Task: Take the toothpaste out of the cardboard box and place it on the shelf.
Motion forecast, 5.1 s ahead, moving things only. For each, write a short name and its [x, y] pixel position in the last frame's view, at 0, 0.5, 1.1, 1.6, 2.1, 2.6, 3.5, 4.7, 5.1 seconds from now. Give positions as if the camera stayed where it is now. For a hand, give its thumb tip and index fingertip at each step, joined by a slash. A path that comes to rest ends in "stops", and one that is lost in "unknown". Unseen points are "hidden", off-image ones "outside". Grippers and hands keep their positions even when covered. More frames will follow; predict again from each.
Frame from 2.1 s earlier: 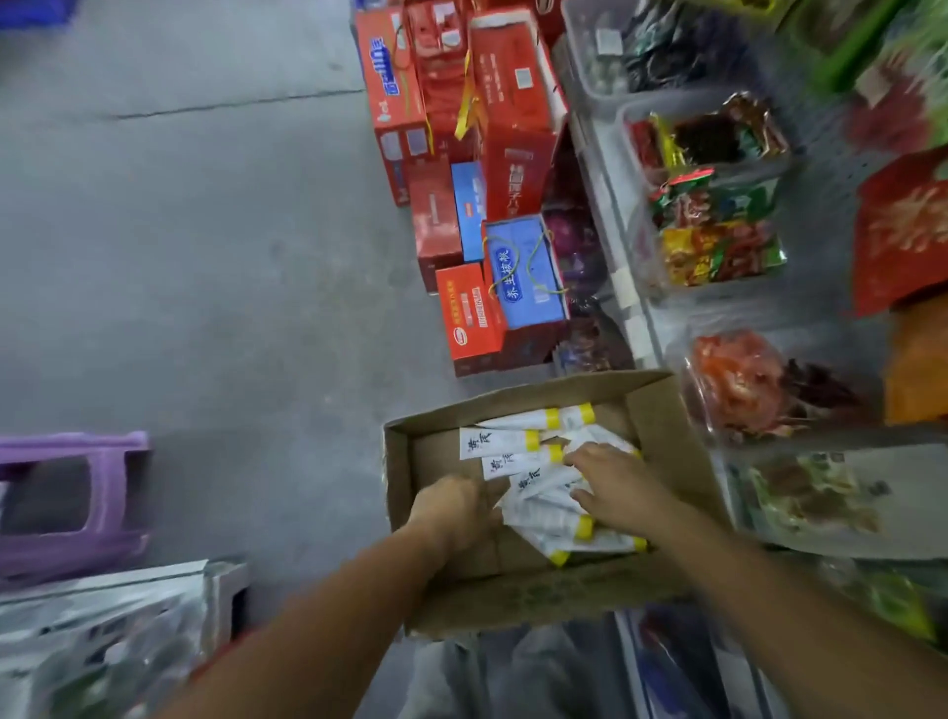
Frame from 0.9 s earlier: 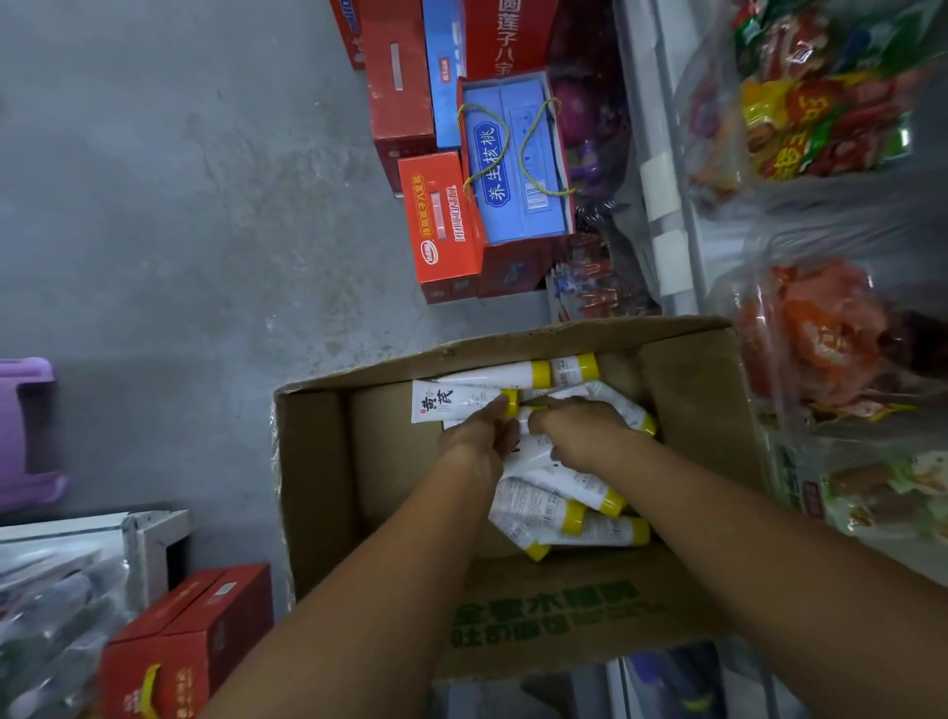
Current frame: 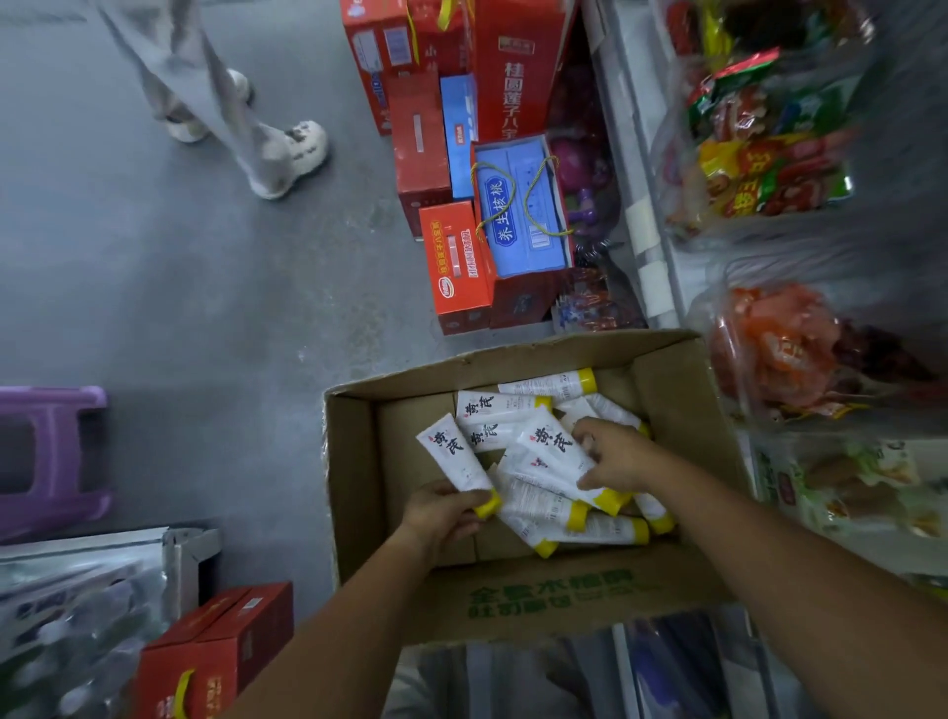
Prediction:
white toothpaste tube with yellow cap: [458, 463] [500, 401] outside hidden hidden hidden hidden hidden hidden
white toothpaste tube with yellow cap: [566, 457] [772, 451] hidden hidden hidden hidden hidden hidden hidden
left hand: [490, 499]/[476, 494] [512, 503]/[493, 439] [906, 503]/outside unknown
right hand: [575, 486]/[571, 437] [656, 455]/[673, 385] outside unknown

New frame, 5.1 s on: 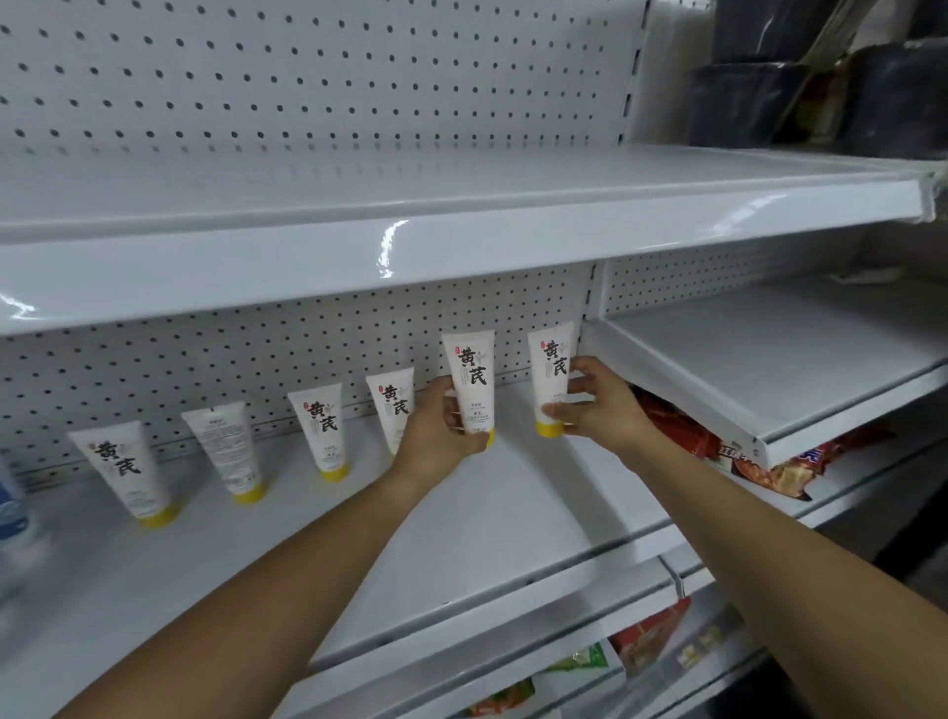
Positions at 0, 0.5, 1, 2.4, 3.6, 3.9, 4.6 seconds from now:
white toothpaste tube with yellow cap: [472, 385] [471, 392] [465, 396] [464, 403] [474, 392] stops
white toothpaste tube with yellow cap: [551, 378] [551, 359] [550, 356] [566, 366] [575, 367] [588, 363] [575, 376]
left hand: [490, 437]/[468, 389] [492, 435]/[468, 393] [486, 432]/[461, 392] [483, 441]/[470, 421] [554, 341]/[527, 304] [552, 350]/[548, 330] [539, 367]/[541, 354]
right hand: [546, 409]/[558, 371] [534, 396]/[541, 362] [526, 395]/[535, 361] [542, 404]/[552, 370] [542, 405]/[555, 370] [545, 404]/[555, 370] [539, 414]/[545, 381]

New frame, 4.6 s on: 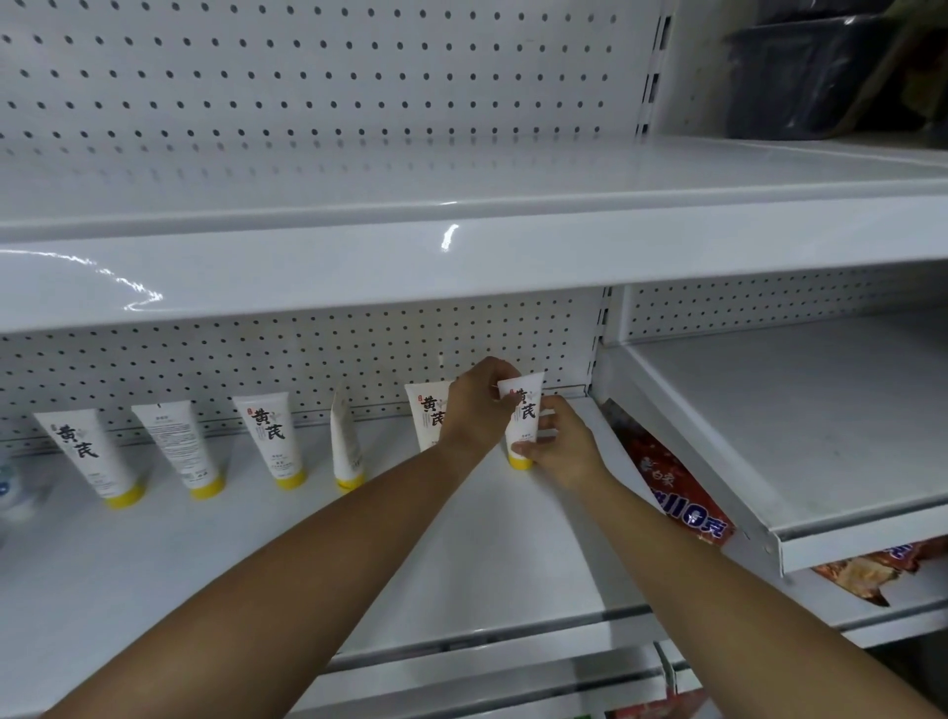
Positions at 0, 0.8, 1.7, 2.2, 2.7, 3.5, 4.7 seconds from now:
left hand: [511, 397]/[515, 382] [533, 382]/[517, 349] [154, 475]/[109, 471] outside unknown
right hand: [515, 449]/[530, 412] [571, 429]/[572, 413] [299, 415]/[308, 377] outside outside outside outside

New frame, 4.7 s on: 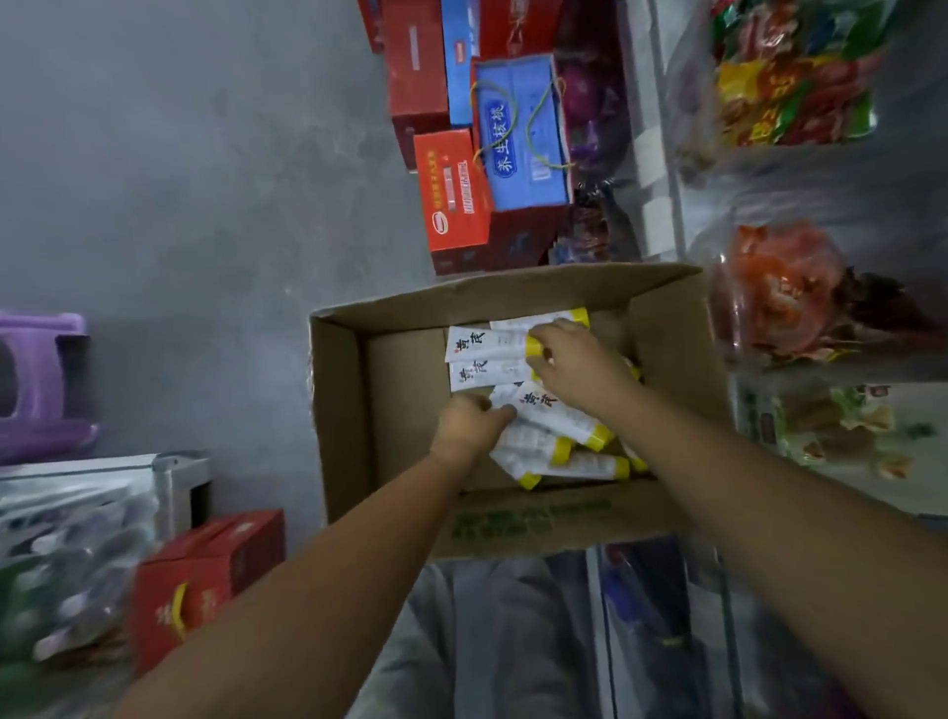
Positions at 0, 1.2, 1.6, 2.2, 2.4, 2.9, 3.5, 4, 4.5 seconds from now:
white toothpaste tube with yellow cap: [489, 374] [485, 367] [492, 361] [485, 422] [508, 410] [867, 395] hidden hidden hidden
white toothpaste tube with yellow cap: [492, 344] [484, 345] [500, 340] [544, 396] [576, 401] outside hidden hidden hidden
left hand: [511, 408]/[499, 419] [510, 368]/[505, 381] [532, 363]/[521, 365] [496, 460]/[482, 437] [507, 465]/[494, 425] [750, 519]/[778, 415] unknown
right hand: [528, 356]/[531, 332] [516, 353]/[512, 340] [533, 346]/[528, 328] [551, 431]/[562, 401] [578, 450]/[595, 408] [943, 587]/outside unknown

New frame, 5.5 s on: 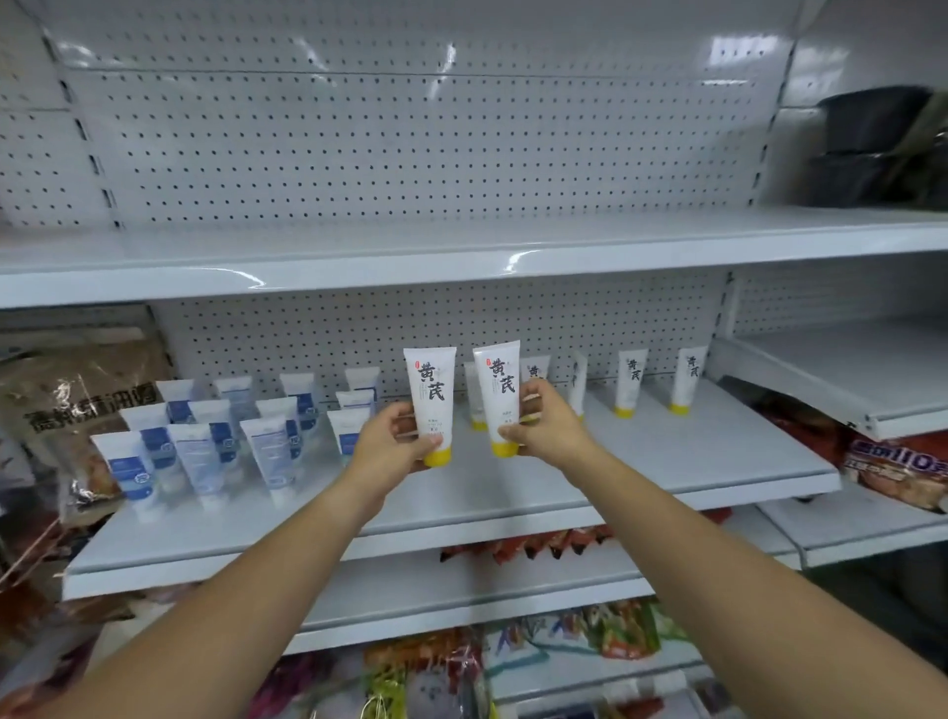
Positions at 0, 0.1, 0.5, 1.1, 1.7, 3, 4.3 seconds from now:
white toothpaste tube with yellow cap: [432, 403] [444, 399] [460, 394] [439, 410] stops
left hand: [438, 442]/[427, 412] [449, 434]/[439, 407] [466, 425]/[456, 401] [446, 437]/[433, 417] [436, 441]/[428, 422] [486, 357]/[483, 333] [476, 387]/[486, 375]
right hand: [501, 430]/[515, 400] [507, 428]/[522, 398] [515, 421]/[527, 396] [509, 424]/[512, 400] [499, 423]/[504, 398] [489, 416]/[496, 389] [486, 436]/[492, 413]

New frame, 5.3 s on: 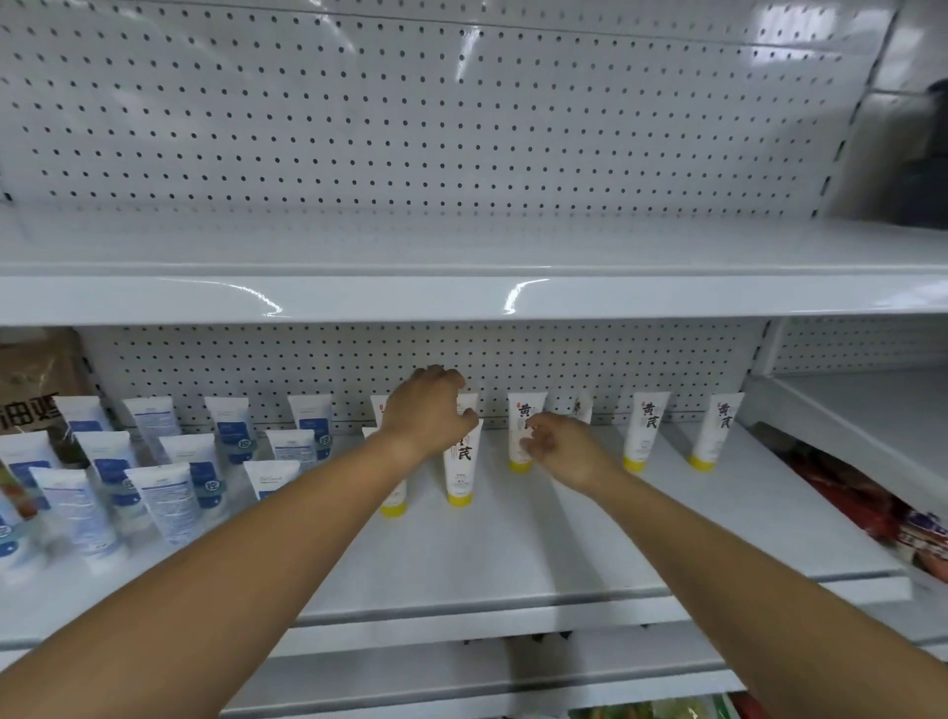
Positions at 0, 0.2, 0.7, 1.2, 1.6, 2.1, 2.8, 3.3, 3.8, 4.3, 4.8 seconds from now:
left hand: [471, 405]/[461, 378] [462, 397]/[440, 378] [320, 452]/[280, 453] outside outside outside outside outside outside outside outside
right hand: [524, 443]/[528, 433] [546, 420]/[553, 401] [414, 425]/[417, 395] outside outside outside outside outside outside outside outside

